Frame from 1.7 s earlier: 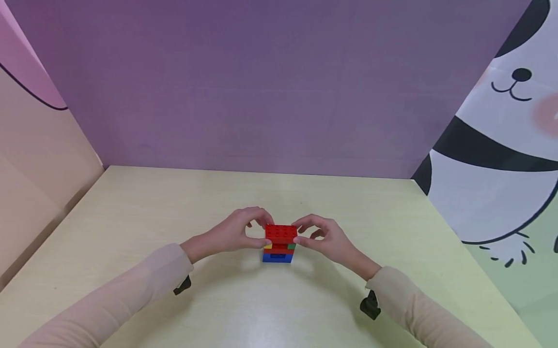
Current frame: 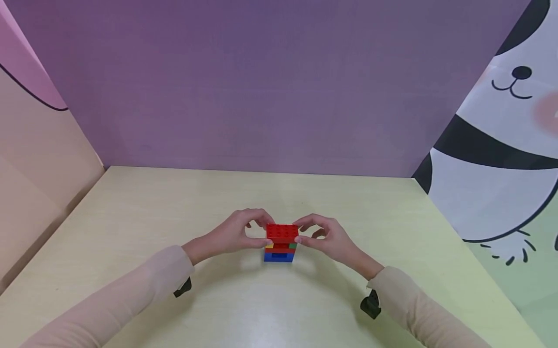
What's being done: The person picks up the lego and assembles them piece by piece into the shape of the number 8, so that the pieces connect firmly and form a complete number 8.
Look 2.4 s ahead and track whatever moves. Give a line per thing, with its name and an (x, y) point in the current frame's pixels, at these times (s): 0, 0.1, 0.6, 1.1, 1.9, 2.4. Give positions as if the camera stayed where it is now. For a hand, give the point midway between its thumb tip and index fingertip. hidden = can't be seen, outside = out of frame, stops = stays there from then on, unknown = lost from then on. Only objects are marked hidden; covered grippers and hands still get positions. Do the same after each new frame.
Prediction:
left hand: (283, 233) (284, 232) (283, 232) (283, 232) (283, 225) (282, 221)
right hand: (305, 230) (305, 230) (305, 229) (306, 230) (305, 222) (304, 216)

